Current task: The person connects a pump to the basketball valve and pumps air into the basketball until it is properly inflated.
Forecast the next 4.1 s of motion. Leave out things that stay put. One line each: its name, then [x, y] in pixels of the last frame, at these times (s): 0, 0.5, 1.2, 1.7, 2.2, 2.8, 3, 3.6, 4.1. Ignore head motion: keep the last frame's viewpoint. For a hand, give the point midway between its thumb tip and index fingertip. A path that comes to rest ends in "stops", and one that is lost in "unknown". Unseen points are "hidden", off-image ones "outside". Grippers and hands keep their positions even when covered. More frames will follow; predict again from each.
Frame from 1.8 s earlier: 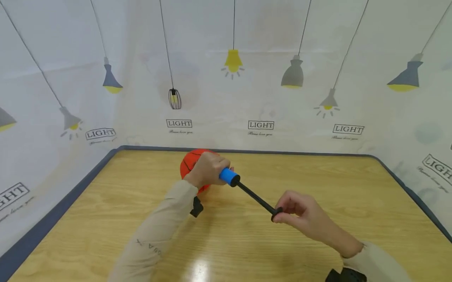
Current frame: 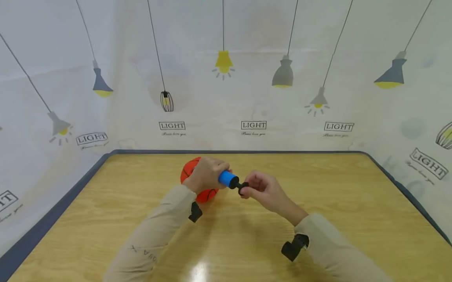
small orange basketball: [198, 179] [188, 171] [188, 162] [192, 171] [194, 171] [202, 174] [195, 169] [202, 170] [202, 176]
blue and black hand pump: [228, 179] [224, 180] [221, 176] [223, 177] [225, 183] [229, 183] [227, 185] [231, 189] [232, 189]
right hand: [244, 189] [257, 210] [254, 207] [251, 201] [240, 195] [243, 196] [247, 202] [244, 203] [252, 213]

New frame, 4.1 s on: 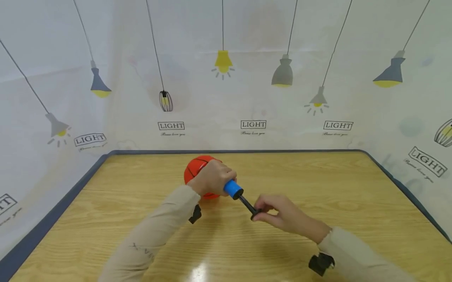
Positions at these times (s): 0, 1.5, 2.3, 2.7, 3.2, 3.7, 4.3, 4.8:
small orange basketball: [203, 176] [206, 173] [204, 174] [192, 171] [195, 170] [196, 170] [196, 171] [199, 170]
blue and black hand pump: [233, 190] [233, 188] [232, 184] [224, 179] [228, 185] [228, 185] [231, 185] [230, 182]
left hand: [233, 181] [234, 179] [231, 177] [226, 173] [228, 175] stops
right hand: [254, 213] [249, 206] [246, 198] [260, 211] [247, 202] [243, 197] [255, 208] [259, 209]

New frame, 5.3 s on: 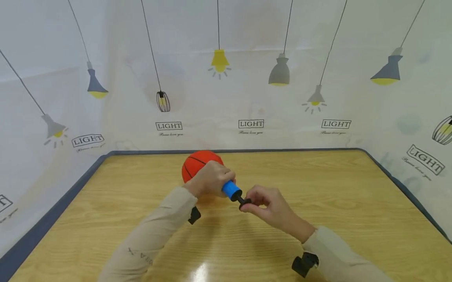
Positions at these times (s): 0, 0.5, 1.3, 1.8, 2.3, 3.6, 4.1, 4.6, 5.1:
small orange basketball: [202, 171] [195, 169] [194, 165] [186, 164] [190, 165] [196, 166] [194, 164] [186, 163] [188, 163]
blue and black hand pump: [232, 190] [231, 186] [229, 186] [228, 183] [230, 181] [235, 185] [229, 185] [224, 184] [225, 184]
left hand: [232, 181] [231, 179] [227, 177] [225, 176] [227, 175] [232, 176] [228, 176] [224, 177] [223, 177]
right hand: [245, 203] [253, 206] [243, 200] [258, 208] [260, 205] [253, 201] [244, 199] [253, 209] [248, 207]

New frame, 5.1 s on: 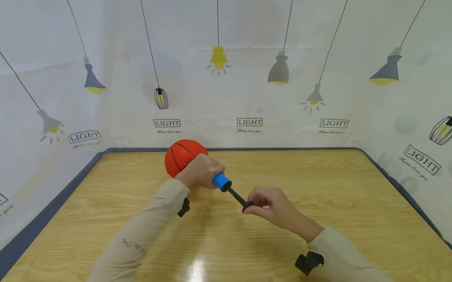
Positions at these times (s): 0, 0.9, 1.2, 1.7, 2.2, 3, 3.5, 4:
small orange basketball: [186, 161] [184, 162] [198, 168] [188, 163] [190, 168] [184, 166] [193, 165] [185, 169]
left hand: [221, 175] [219, 174] [230, 178] [226, 179] [224, 174] [221, 173] [226, 178] [223, 177]
right hand: [246, 205] [257, 208] [246, 195] [250, 213] [250, 205] [253, 209] [241, 199] [246, 201]

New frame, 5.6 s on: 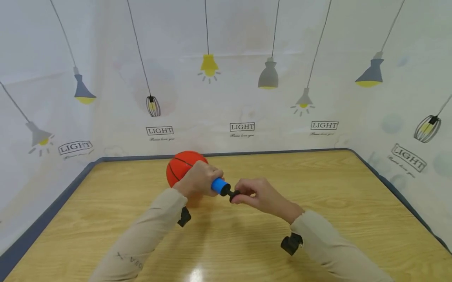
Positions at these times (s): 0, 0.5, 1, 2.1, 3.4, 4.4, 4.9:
small orange basketball: [187, 172] [182, 170] [178, 169] [188, 169] [183, 166] [186, 172] [187, 171]
blue and black hand pump: [221, 186] [220, 187] [212, 182] [223, 188] [225, 186] [226, 191] [223, 194]
right hand: [235, 198] [243, 207] [247, 209] [236, 201] [248, 208] [241, 203] [237, 210]

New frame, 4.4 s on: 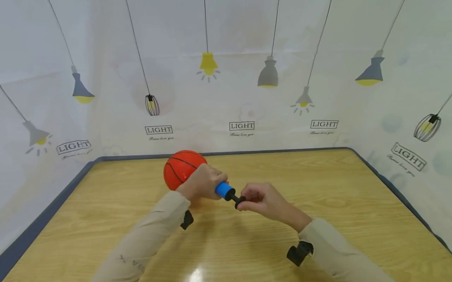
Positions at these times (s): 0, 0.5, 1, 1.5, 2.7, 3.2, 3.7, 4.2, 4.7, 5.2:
small orange basketball: [185, 172] [187, 171] [176, 167] [180, 171] [186, 170] [178, 169] [181, 176] [188, 171] [179, 170] [168, 167]
blue and black hand pump: [225, 191] [222, 194] [213, 186] [219, 188] [222, 193] [220, 189] [214, 188] [220, 190] [217, 186] [205, 181]
left hand: [224, 183] [222, 185] [215, 180] [218, 182] [222, 185] [220, 184] [215, 184] [221, 182] [218, 180] [209, 176]
right hand: [241, 203] [237, 210] [247, 211] [242, 208] [236, 205] [246, 212] [245, 213] [235, 201] [237, 203] [245, 210]

